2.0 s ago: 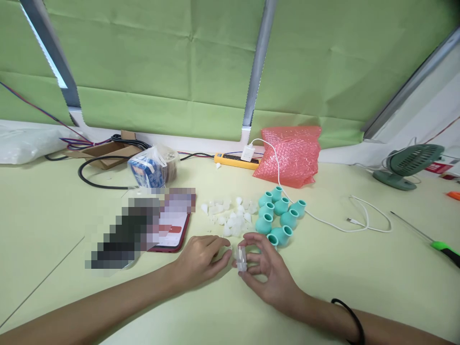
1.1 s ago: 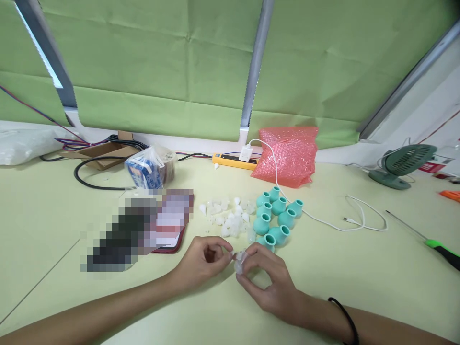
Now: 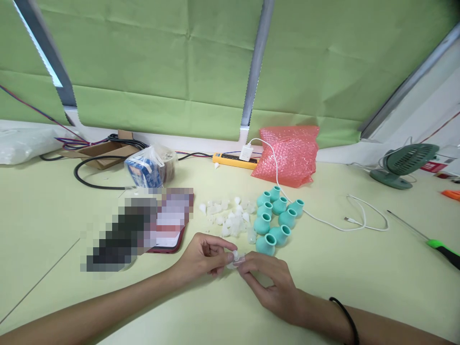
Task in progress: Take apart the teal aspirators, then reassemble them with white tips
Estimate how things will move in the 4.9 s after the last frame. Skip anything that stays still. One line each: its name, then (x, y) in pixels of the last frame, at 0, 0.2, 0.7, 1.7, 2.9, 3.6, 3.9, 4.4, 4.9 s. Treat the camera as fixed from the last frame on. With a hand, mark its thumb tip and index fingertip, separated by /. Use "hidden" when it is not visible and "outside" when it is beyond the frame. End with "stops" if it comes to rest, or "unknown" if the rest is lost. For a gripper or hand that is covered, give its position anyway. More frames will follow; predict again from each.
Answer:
left hand: (236, 258)/(239, 254) (236, 258)/(239, 254) (235, 257)/(238, 254) (229, 259)/(238, 252) (224, 264)/(243, 250) (224, 267)/(243, 252) (227, 267)/(244, 251) (239, 269)/(238, 278) (236, 270)/(231, 267)
right hand: (246, 271)/(240, 278) (246, 271)/(240, 278) (245, 270)/(239, 277) (244, 272)/(239, 276) (246, 269)/(241, 275) (248, 272)/(241, 276) (247, 269)/(240, 275) (245, 280)/(235, 290) (248, 280)/(239, 291)

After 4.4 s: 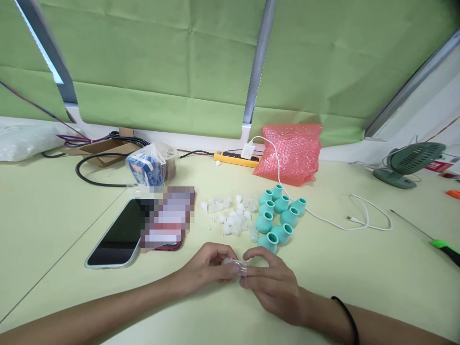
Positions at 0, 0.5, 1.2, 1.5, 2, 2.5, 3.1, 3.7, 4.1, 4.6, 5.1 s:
clear plastic aspirator connector: (236, 267) (231, 262) (233, 260) (235, 262) (234, 260) (233, 258) (232, 245) (238, 254) (240, 254) (246, 250) (244, 254)
teal aspirator bulb: (268, 242) (268, 242) (268, 242) (268, 242) (268, 242) (268, 242) (267, 243) (253, 259) (240, 265) (237, 261) (220, 261)
left hand: (242, 268)/(241, 277) (239, 269)/(234, 266) (239, 261)/(235, 267) (239, 259)/(238, 270) (239, 251)/(234, 274) (235, 245)/(232, 277) (238, 250)/(237, 243) (238, 266)/(245, 244) (239, 264)/(249, 241) (238, 270)/(244, 234) (237, 268)/(238, 256)
right hand: (248, 279)/(238, 289) (251, 278)/(242, 290) (250, 271)/(247, 277) (250, 270)/(248, 276) (252, 268)/(251, 273) (255, 265)/(252, 272) (260, 250)/(257, 232) (252, 265)/(246, 247) (249, 266)/(236, 255) (257, 261)/(254, 250) (252, 258)/(242, 249)

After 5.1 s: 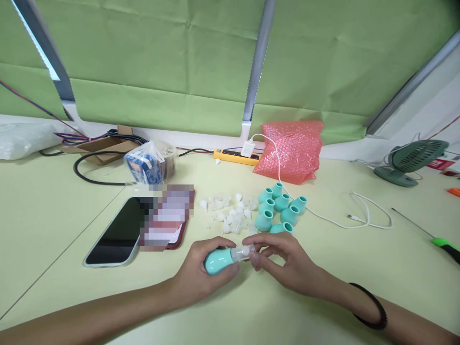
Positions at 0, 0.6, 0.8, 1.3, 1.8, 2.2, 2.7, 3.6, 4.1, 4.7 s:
clear plastic aspirator connector: (243, 253) (243, 253) (243, 255) (245, 256) (246, 257) (244, 257) (232, 241) (219, 227) (222, 237) (223, 248)
teal aspirator bulb: (218, 261) (221, 258) (222, 260) (227, 262) (229, 264) (229, 266) (215, 252) (208, 246) (202, 252) (205, 259)
left hand: (236, 268)/(237, 255) (244, 266)/(244, 262) (244, 266)/(243, 263) (246, 266)/(245, 271) (246, 266)/(245, 270) (247, 268)/(246, 276) (236, 250)/(232, 255) (222, 232)/(221, 245) (223, 247)/(222, 253) (224, 258)/(215, 262)
right hand: (251, 258)/(241, 248) (250, 258)/(240, 251) (250, 263)/(241, 253) (250, 263)/(243, 256) (250, 260)/(245, 261) (247, 262)/(243, 261) (254, 230)/(245, 227) (248, 240)/(242, 233) (229, 235)/(223, 237) (236, 227)/(222, 213)

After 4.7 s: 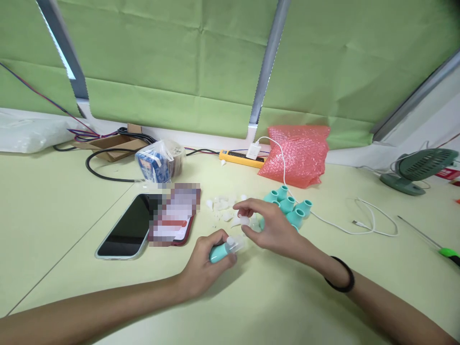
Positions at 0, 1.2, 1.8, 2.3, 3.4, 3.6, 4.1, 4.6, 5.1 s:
clear plastic aspirator connector: (234, 244) (236, 248) (235, 243) (233, 241) (258, 172) (255, 175) (249, 171) stops
teal aspirator bulb: (219, 253) (221, 257) (220, 253) (219, 257) (250, 180) (250, 184) (246, 183) stops
white aspirator tip: (245, 221) (245, 244) (245, 239) (242, 236) (262, 167) (257, 169) (251, 165) stops
left hand: (235, 253)/(227, 257) (244, 255)/(236, 267) (241, 249)/(233, 263) (238, 244)/(234, 265) (234, 249)/(240, 248) (234, 250)/(240, 252) (234, 253)/(241, 253) (235, 264)/(243, 273) (234, 269)/(244, 278)
right hand: (247, 225)/(234, 210) (252, 256)/(242, 239) (247, 250)/(238, 235) (248, 237)/(245, 242) (265, 161)/(264, 169) (259, 165)/(258, 172) (255, 166)/(259, 156) (229, 226)/(223, 221) (219, 221)/(219, 221)

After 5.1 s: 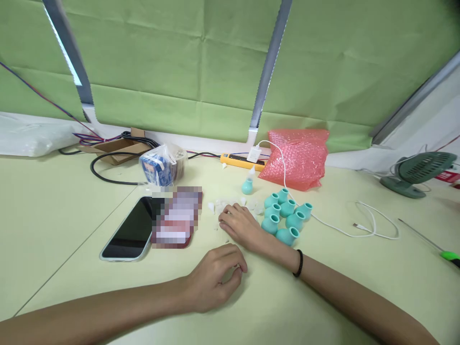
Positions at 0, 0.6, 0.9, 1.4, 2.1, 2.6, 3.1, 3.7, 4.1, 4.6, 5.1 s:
clear plastic aspirator connector: hidden hidden hidden hidden (250, 230) (250, 230) (241, 234) (232, 238) (238, 246) (234, 244) (235, 240)
left hand: (237, 270)/(247, 278) (240, 279)/(254, 277) (241, 283)/(256, 279) (243, 286)/(256, 283) (244, 287)/(254, 283) (243, 289)/(252, 286) (240, 254)/(229, 250) (236, 241)/(231, 232) (243, 251)/(238, 247) (242, 248)/(231, 244) (243, 244)/(230, 244)
right hand: (222, 224)/(222, 223) (226, 229)/(223, 229) (227, 228)/(227, 230) (234, 216)/(229, 218) (257, 217)/(246, 219) (258, 225)/(244, 228) (254, 231)/(237, 235) (242, 236)/(229, 238) (240, 240)/(231, 237) (243, 241)/(232, 241) (247, 239)/(227, 241)

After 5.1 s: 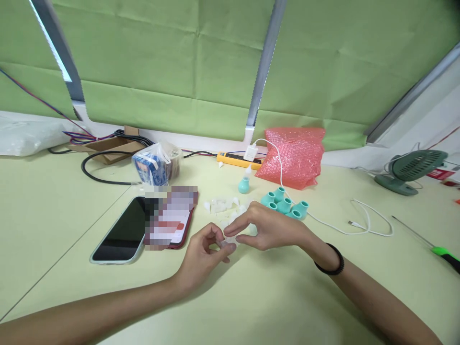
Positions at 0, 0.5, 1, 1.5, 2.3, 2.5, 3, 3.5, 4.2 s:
left hand: (236, 245)/(223, 245) (236, 244)/(221, 244) (235, 244)/(221, 245) (235, 243)/(226, 234) (235, 245)/(228, 239) (235, 244)/(227, 237) (234, 242)/(228, 239) (235, 242)/(227, 242) (233, 254)/(226, 255)
right hand: (240, 240)/(219, 242) (243, 241)/(223, 249) (246, 250)/(227, 252) (250, 260)/(227, 255) (252, 267)/(226, 251) (252, 265)/(225, 248) (244, 246)/(226, 240) (242, 245)/(231, 243) (244, 262)/(230, 247)

